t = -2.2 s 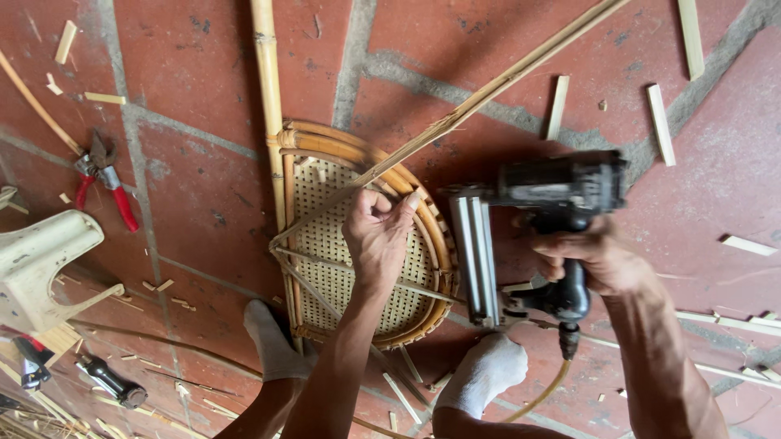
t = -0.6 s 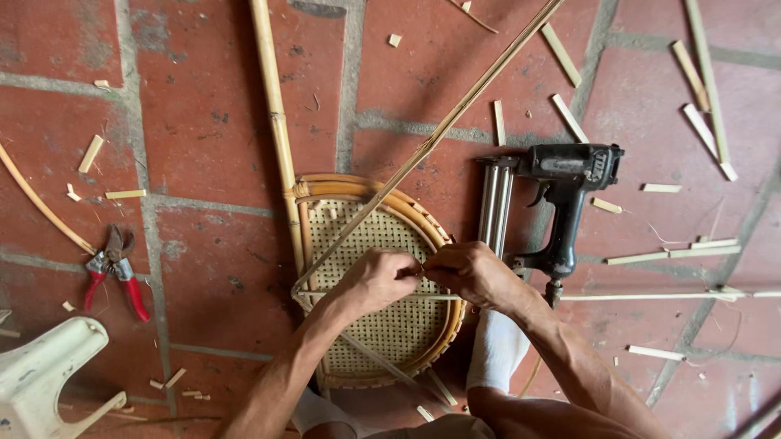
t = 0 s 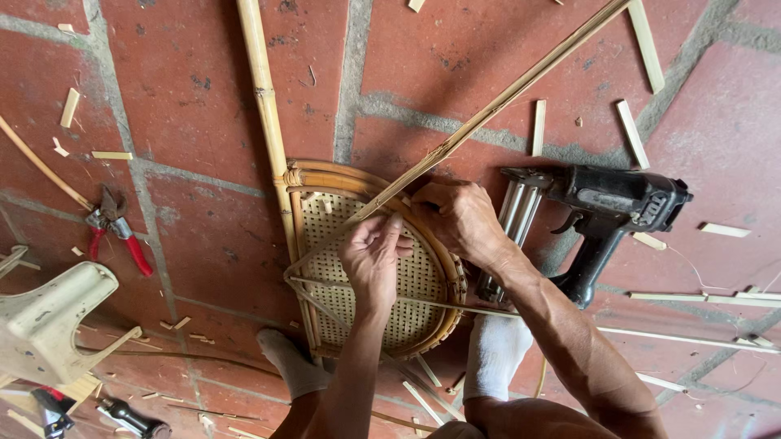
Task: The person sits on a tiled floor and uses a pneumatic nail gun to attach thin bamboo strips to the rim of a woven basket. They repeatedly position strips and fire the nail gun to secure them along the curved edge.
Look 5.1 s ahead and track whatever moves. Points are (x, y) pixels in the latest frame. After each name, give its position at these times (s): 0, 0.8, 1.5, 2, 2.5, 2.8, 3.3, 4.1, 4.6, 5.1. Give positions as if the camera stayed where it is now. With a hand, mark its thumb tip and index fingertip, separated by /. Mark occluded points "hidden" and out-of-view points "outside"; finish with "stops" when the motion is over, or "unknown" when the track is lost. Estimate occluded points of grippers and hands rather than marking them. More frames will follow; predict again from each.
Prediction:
black pneumatic nail gun: (592, 219) (592, 219) (493, 260) (470, 249) (471, 244) (481, 235) (485, 238) (484, 251) (555, 271) (552, 271)
small bamboo piece: (403, 202) (397, 212) (410, 224) (397, 221) (399, 215) (405, 205) (409, 208) (404, 217) (417, 218) (417, 218)
left hand: (394, 220)/(394, 218) (394, 219)/(390, 225) (406, 226)/(404, 229) (396, 217)/(393, 222) (398, 213)/(394, 219) (402, 205)/(397, 212) (407, 207)/(401, 216) (402, 215)/(399, 220) (347, 289)/(340, 286) (344, 300)/(342, 286)
right hand: (410, 206)/(411, 195) (423, 226)/(413, 211) (505, 279)/(488, 258) (481, 265)/(473, 246) (482, 260)/(473, 239) (490, 255)/(481, 233) (488, 259)/(485, 239) (484, 271)/(479, 253) (559, 283)/(548, 267) (561, 281)/(568, 253)

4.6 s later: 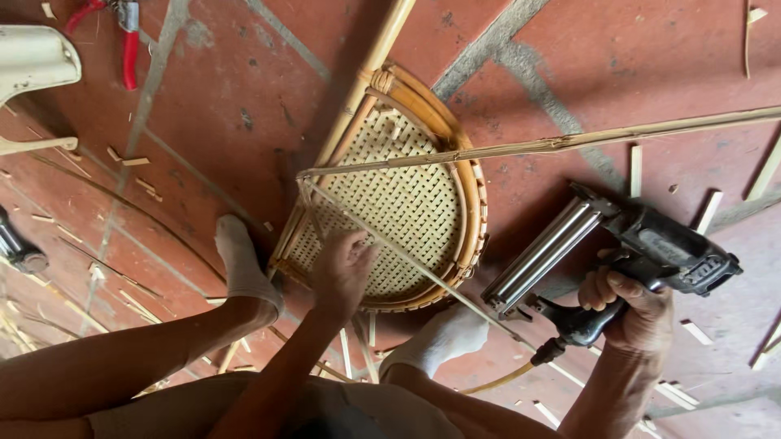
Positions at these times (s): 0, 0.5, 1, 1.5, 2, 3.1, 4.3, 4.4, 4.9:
black pneumatic nail gun: (628, 262) (631, 260) (738, 187) (738, 187) (738, 187) (738, 187) (709, 25) (669, 42) (615, 22)
left hand: (370, 240)/(362, 235) (366, 251)/(366, 235) (481, 153)/(488, 152) (452, 130)/(471, 96) (457, 127)/(464, 105) (451, 92)/(455, 82) (461, 88)/(452, 79) (457, 91)/(452, 80) (445, 81)/(440, 70)
right hand: (615, 280)/(603, 261) (623, 277)/(636, 247) (497, 167)/(492, 158) (510, 113)/(510, 99) (497, 111)/(496, 99) (487, 95)/(482, 89) (639, 117)/(608, 96) (608, 126)/(583, 104) (574, 109)/(550, 95)

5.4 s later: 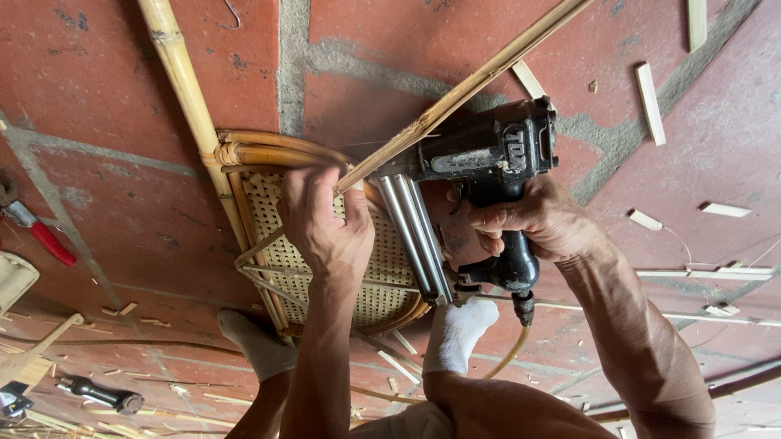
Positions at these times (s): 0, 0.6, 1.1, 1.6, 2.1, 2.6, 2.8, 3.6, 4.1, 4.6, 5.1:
black pneumatic nail gun: (478, 180) (478, 175) (498, 189) outside outside outside outside outside (486, 427) (445, 388) (472, 355)
left hand: (356, 171)/(339, 168) (349, 165)/(326, 167) (357, 171)/(326, 164) (390, 206)/(376, 152) (242, 194)/(242, 153) outside outside outside outside (675, 22)/outside (659, 151)/(685, 144)
right hand: (472, 223)/(460, 201) (469, 216)/(463, 201) (489, 226)/(479, 208) (745, 364)/(743, 329) (675, 428)/(703, 414) outside outside (602, 419)/(619, 435) (445, 426)/outside (430, 359)/(455, 398) (537, 429)/(544, 435)

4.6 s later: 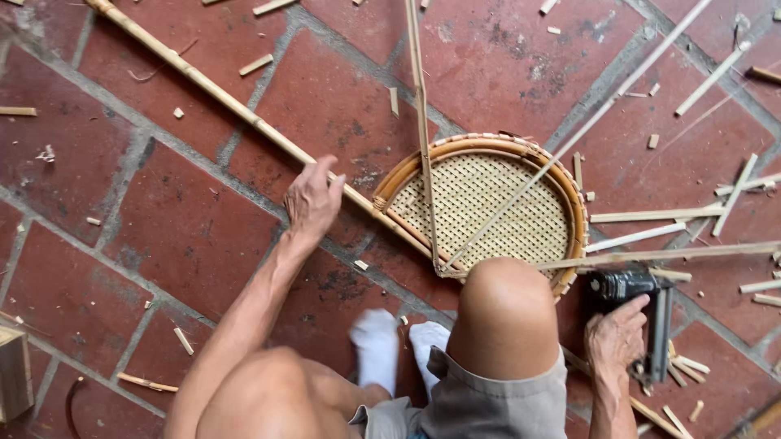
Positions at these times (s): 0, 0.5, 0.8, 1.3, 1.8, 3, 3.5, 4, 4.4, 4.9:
black pneumatic nail gun: (635, 305) (600, 271) stops
small bamboo piece: hidden hidden hidden (387, 118) (396, 121) (398, 125) (398, 126) (400, 131) (399, 127) (399, 124)
left hand: (337, 175)/(329, 159) (387, 174)/(385, 165) (388, 154)/(387, 150) (385, 122)/(385, 114) (392, 131)/(393, 118) (394, 128)/(396, 124) (394, 128)/(397, 127) (390, 134)/(398, 133) (396, 132)/(397, 125) (391, 130)/(394, 122)
right hand: (595, 312)/(646, 297) (628, 231)/(644, 225) (439, 129)/(448, 121) (415, 156)/(426, 142) (413, 159)/(425, 149) (411, 149)/(423, 143) (412, 151)/(422, 143) (411, 142)/(416, 122) (413, 151)/(409, 128) (410, 145)/(399, 121)

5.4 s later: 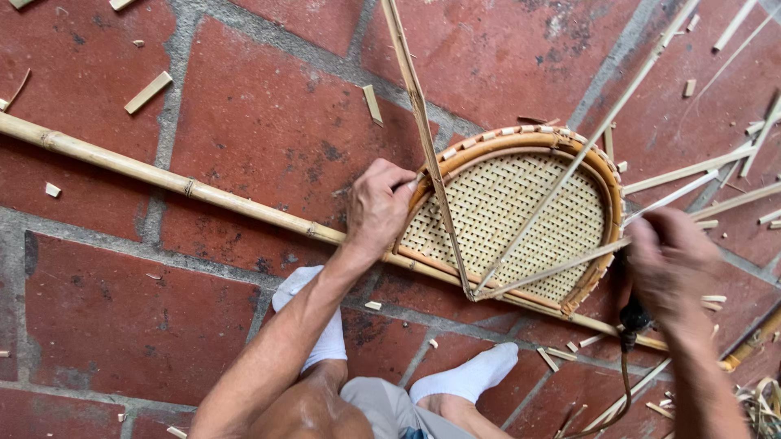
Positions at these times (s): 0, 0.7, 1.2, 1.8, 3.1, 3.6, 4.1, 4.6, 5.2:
black pneumatic nail gun: (637, 278) (720, 270) (631, 189) (476, 149) (489, 149) (555, 175) (552, 206) (554, 187) (577, 198)
left hand: (410, 182)/(412, 179) (434, 177)/(431, 167) (451, 183)/(452, 180) (457, 174)/(452, 179) (458, 175)/(456, 183) (430, 216)/(424, 222) (434, 212)/(434, 219) (436, 221)/(432, 223) (391, 198)/(387, 197)
right hand: (636, 213)/(637, 216) (713, 303)/(740, 287) (594, 244)/(603, 211) (414, 180)/(455, 189) (427, 179)/(455, 183) (478, 226)/(518, 210) (501, 254)/(521, 212) (520, 240)/(527, 188) (496, 245)/(512, 195)

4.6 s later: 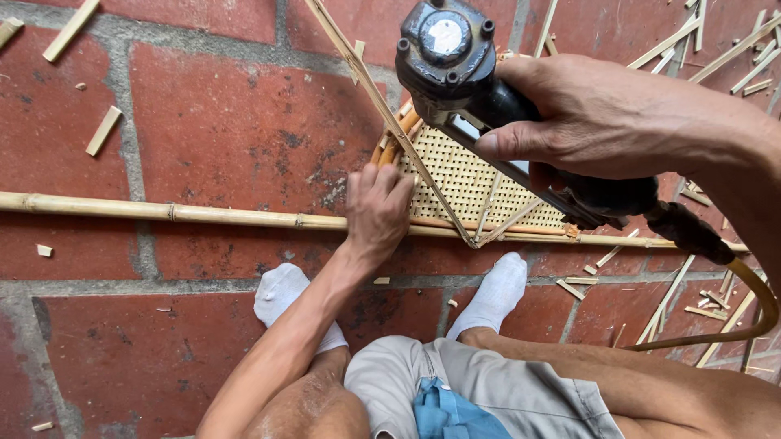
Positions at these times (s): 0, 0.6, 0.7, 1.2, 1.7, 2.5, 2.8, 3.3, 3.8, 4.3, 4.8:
black pneumatic nail gun: (500, 116) (482, 113) (484, 107) (364, 93) (328, 129) (322, 153) (325, 153) (328, 150) (326, 148) (320, 143) (585, 129)
small bamboo piece: hidden (365, 169) (367, 171) (367, 171) hidden hidden hidden hidden hidden hidden (379, 155)
left hand: (405, 181)/(403, 184) (358, 172)/(354, 172) (360, 172)/(355, 171) (358, 169)/(358, 172) (359, 168)/(359, 183) (363, 173)/(356, 182) (351, 179)/(355, 185) (360, 168)/(355, 188) (357, 169)/(354, 185) (362, 183)/(356, 198) (369, 226)/(362, 212)
right hand: (478, 144)/(472, 104) (461, 166)/(464, 124) (462, 162)/(464, 114) (355, 129)/(389, 106) (302, 160)/(347, 143) (330, 178)/(330, 165) (342, 158)/(339, 149) (299, 163)/(314, 146) (295, 162)/(322, 149) (291, 162)/(317, 148) (567, 170)/(573, 133)

